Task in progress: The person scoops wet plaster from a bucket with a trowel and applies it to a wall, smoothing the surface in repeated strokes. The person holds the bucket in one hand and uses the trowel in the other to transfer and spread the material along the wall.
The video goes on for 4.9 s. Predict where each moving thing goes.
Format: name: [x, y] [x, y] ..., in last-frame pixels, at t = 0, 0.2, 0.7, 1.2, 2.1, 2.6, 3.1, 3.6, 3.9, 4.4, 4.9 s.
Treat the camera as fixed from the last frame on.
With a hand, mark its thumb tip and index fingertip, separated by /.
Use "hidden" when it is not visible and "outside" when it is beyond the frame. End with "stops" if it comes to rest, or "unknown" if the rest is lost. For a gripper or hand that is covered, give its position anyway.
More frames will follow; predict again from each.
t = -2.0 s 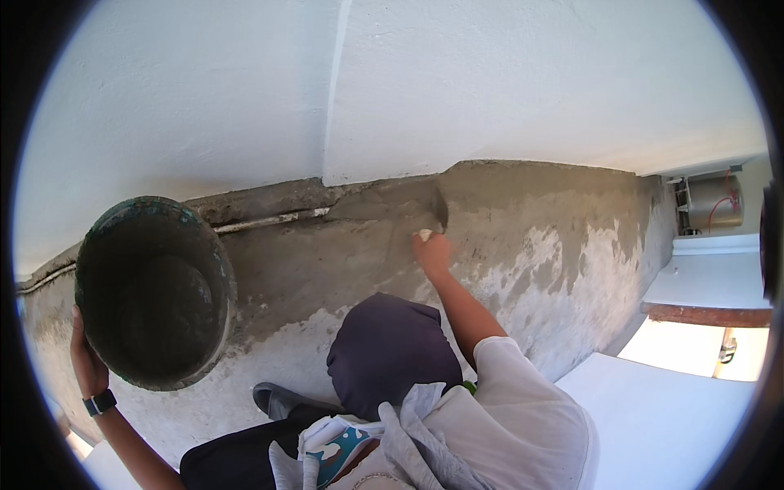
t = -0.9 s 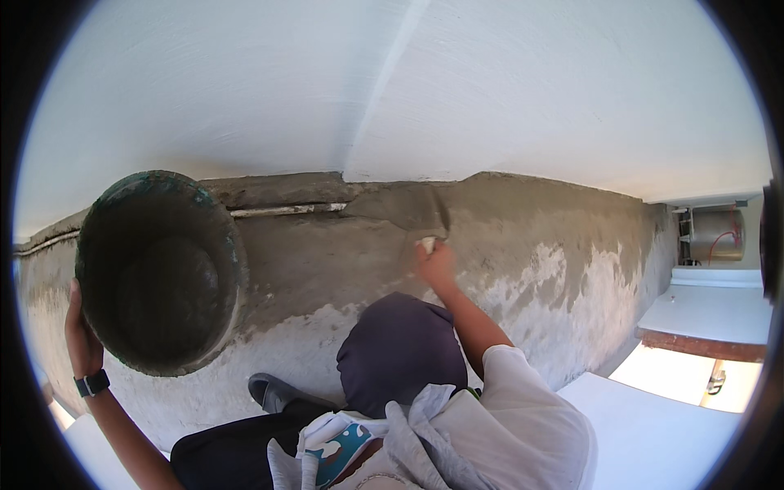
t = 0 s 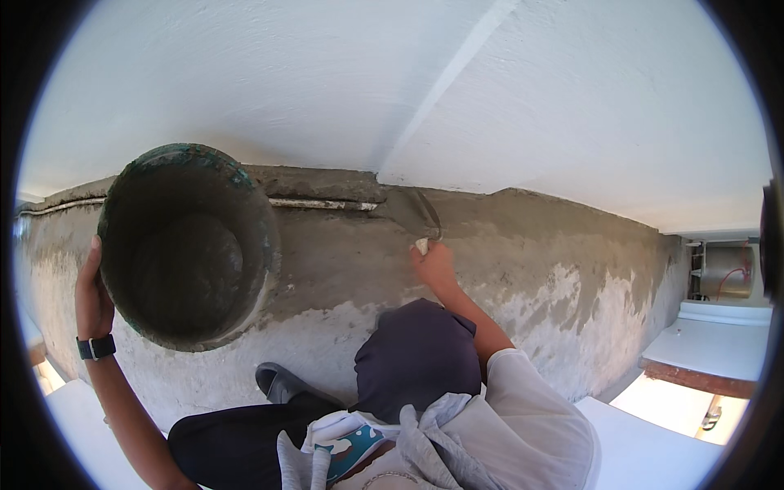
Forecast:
plastering trowel: [424, 217] [404, 221] [441, 239] [404, 233] [402, 223] [388, 212] [416, 217] [423, 216] [487, 220] [483, 219] [496, 213]
right hand: [408, 249]/[419, 252] [402, 254]/[414, 253] [413, 256]/[421, 269] [378, 264]/[387, 274] [421, 254]/[429, 252] [403, 237]/[414, 242] [433, 237]/[442, 245] [435, 237]/[444, 242] [489, 241]/[495, 246] [498, 238]/[503, 241] [505, 234]/[509, 242]

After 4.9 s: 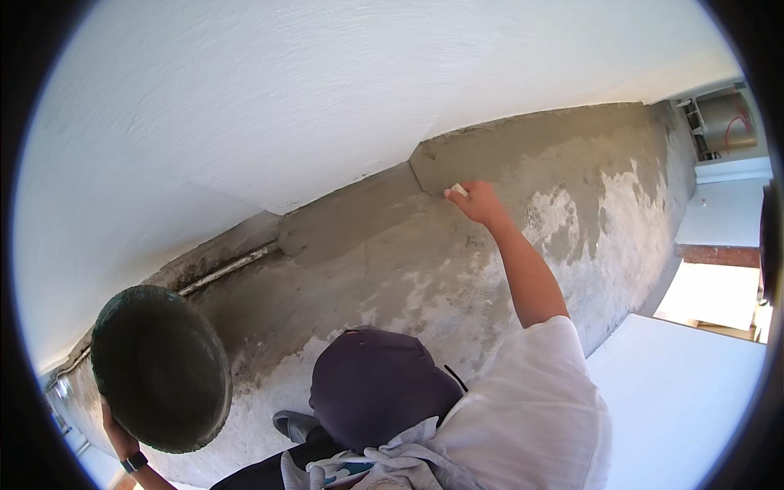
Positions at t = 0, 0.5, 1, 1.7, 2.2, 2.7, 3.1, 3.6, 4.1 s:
plastering trowel: [432, 171] [502, 156] [429, 188] [447, 182] [409, 179] [432, 186] [391, 210] [401, 199] [416, 191]
right hand: [451, 192]/[464, 195] [509, 172]/[520, 176] [448, 210]/[462, 207] [451, 208]/[464, 209] [400, 203]/[409, 212] [430, 211]/[444, 214] [396, 240]/[410, 234] [430, 221]/[439, 206] [447, 206]/[454, 194]

